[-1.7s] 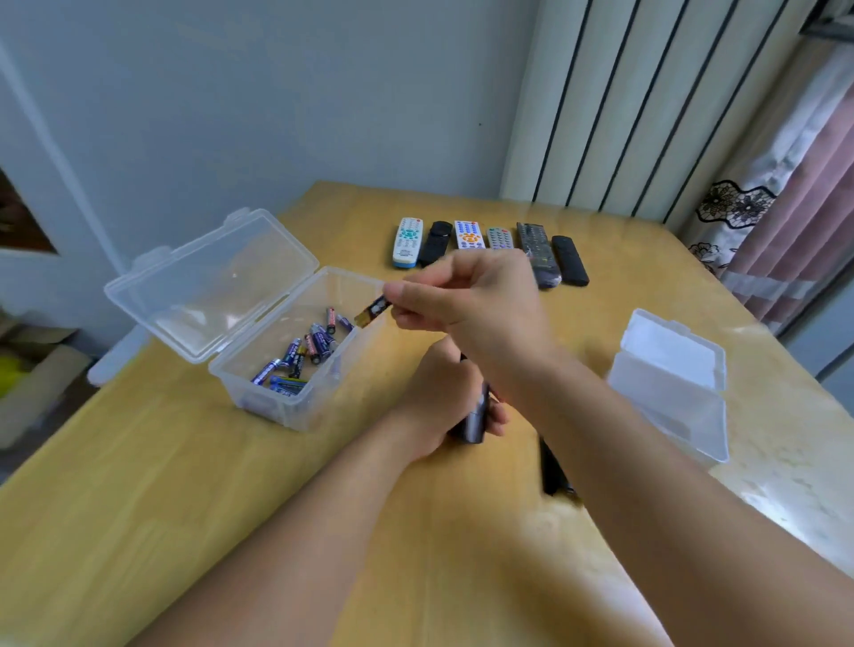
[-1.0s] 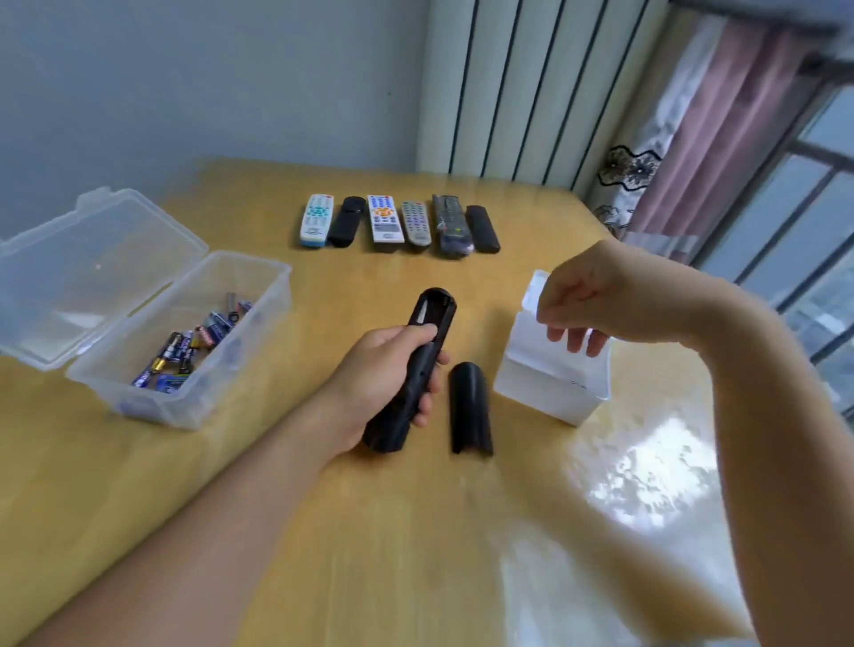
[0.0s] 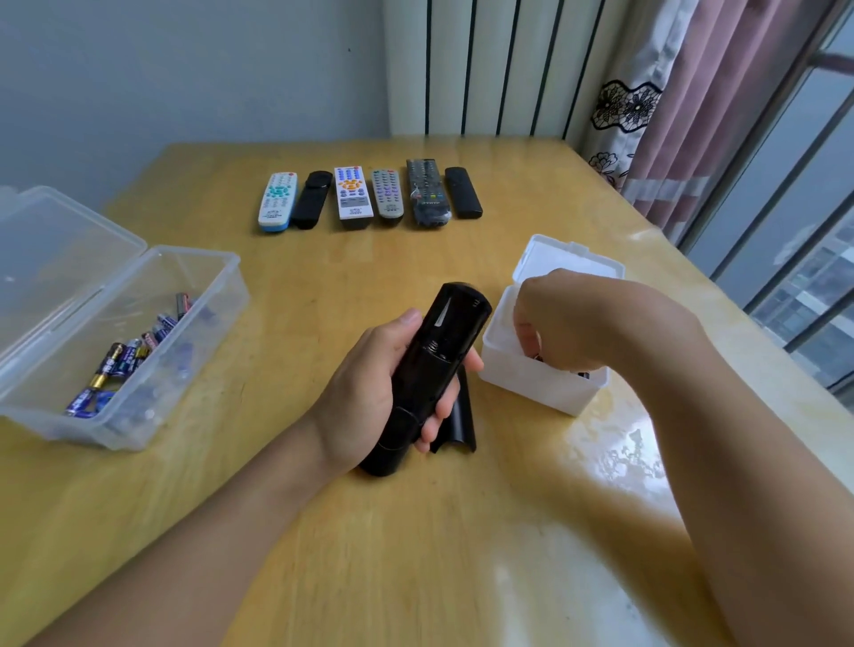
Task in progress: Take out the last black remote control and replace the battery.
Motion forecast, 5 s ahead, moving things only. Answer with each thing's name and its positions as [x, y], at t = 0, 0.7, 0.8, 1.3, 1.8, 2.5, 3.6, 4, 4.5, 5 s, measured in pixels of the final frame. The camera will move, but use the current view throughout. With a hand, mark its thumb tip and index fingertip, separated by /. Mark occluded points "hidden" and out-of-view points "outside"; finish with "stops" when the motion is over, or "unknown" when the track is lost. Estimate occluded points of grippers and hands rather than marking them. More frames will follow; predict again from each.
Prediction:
black remote control: [424, 379] [407, 365] [409, 369] [417, 375] [419, 375] [421, 383] [404, 372] [404, 369] [397, 360] [399, 363]
blue battery: hidden [440, 290] [442, 295] [445, 290] [438, 298] [446, 307] [420, 306] [420, 303] [400, 290] [395, 289]
blue battery: hidden hidden hidden hidden hidden hidden hidden [544, 338] [550, 280] [426, 294]
left hand: [417, 308]/[483, 370] [403, 313]/[449, 335] [407, 314]/[447, 336] [414, 330]/[442, 346] [417, 325]/[453, 338] [445, 324]/[466, 349] [437, 324]/[446, 337] [435, 319]/[451, 329] [405, 303]/[436, 313] [425, 299]/[439, 326]
right hand: [551, 341]/[538, 347] [448, 288]/[463, 287] [451, 289]/[456, 288] [448, 290]/[458, 267] [438, 284]/[452, 266] [452, 312]/[443, 267] [564, 346]/[541, 343] [556, 342]/[537, 347] [539, 273]/[533, 256] [425, 300]/[428, 291]

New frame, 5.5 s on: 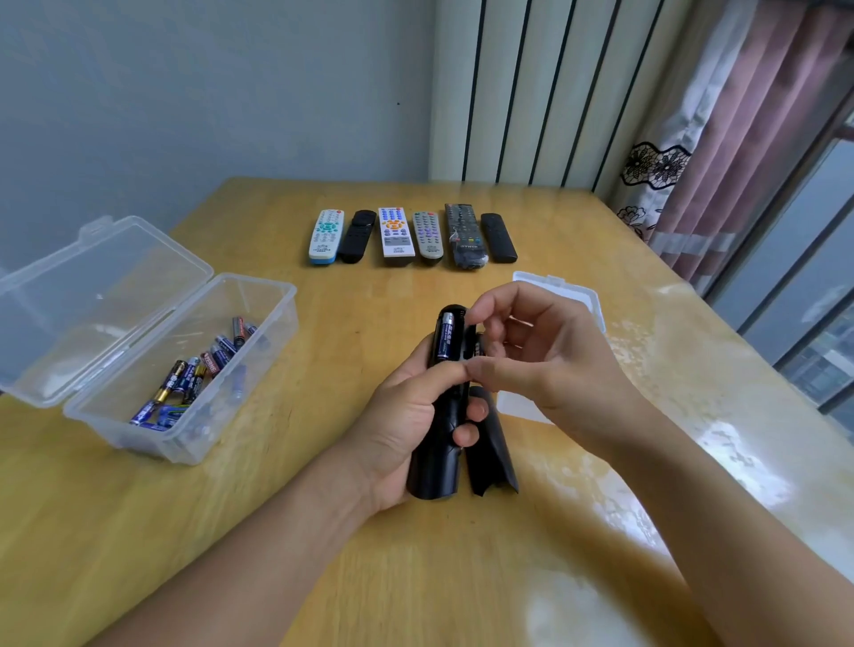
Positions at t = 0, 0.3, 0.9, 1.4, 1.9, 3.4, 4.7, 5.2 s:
black remote control: [442, 402] [432, 399] [438, 403] [432, 397] [405, 393] [443, 419] [462, 360] [458, 365]
black battery cover: [490, 444] [490, 444] [490, 444] [490, 444] [490, 444] [482, 347] [490, 327] [483, 338]
blue battery: [446, 334] [426, 333] [435, 324] [430, 326] [415, 325] hidden hidden hidden
blue battery: [474, 345] [466, 347] [447, 332] [444, 326] [427, 329] hidden hidden hidden
left hand: [487, 369]/[495, 340] [484, 360]/[476, 335] [442, 337]/[464, 350] [450, 340]/[466, 338] [428, 340]/[451, 342] [448, 329]/[508, 379] [470, 373]/[467, 379] [471, 369]/[468, 384]
right hand: [467, 372]/[471, 327] [474, 368]/[460, 341] [459, 357]/[446, 349] [479, 319]/[483, 320] [486, 508]/[445, 382] [505, 311]/[477, 304] [509, 317]/[508, 286] [488, 342]/[498, 283]

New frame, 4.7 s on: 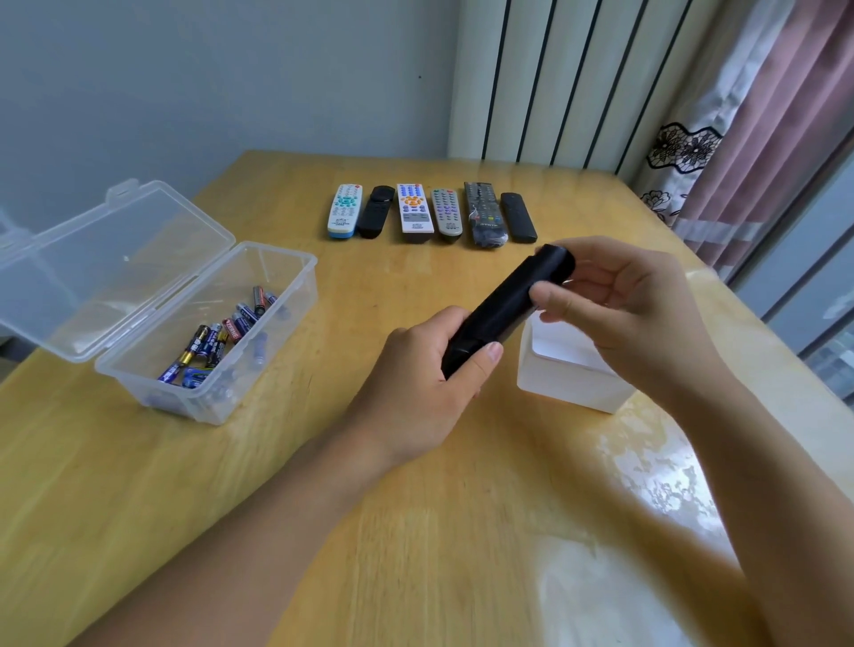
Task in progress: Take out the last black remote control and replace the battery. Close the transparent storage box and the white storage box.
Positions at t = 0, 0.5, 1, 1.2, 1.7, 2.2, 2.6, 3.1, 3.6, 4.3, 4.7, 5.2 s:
black remote control: [483, 334] [479, 339] [466, 343] [464, 343] [442, 244] [296, 187] [300, 211] stops
black battery cover: [514, 300] [507, 312] [493, 321] [489, 322] [465, 227] hidden hidden hidden hidden hidden hidden hidden
transparent storage box: [213, 334] [213, 334] [213, 334] [213, 334] [213, 334] [213, 334] [213, 334] [267, 347] [278, 353] [257, 328] stops
white storage box: [576, 363] [576, 363] [576, 363] [576, 363] [576, 363] [576, 363] [576, 363] [576, 363] [576, 363] [582, 351] [588, 349] [574, 288]
left hand: [491, 346]/[487, 352] [492, 343]/[488, 357] [489, 353]/[488, 360] [485, 350]/[487, 360] [400, 245]/[360, 224] [214, 203]/[221, 211] [77, 193]/outside [213, 323]/[222, 346] [258, 317]/[275, 286] [620, 392]/[520, 272] [585, 388]/[549, 279] [544, 316]/[549, 257]
right hand: [534, 291]/[533, 260] [511, 315]/[523, 257] [499, 313]/[512, 253] [496, 311]/[510, 254] [513, 231]/[492, 204] [287, 206]/[297, 207] [258, 187]/[278, 207] [408, 269]/[385, 271] [265, 322]/[278, 282] [615, 318]/[603, 294] [587, 377]/[566, 308] [573, 299]/[566, 256]

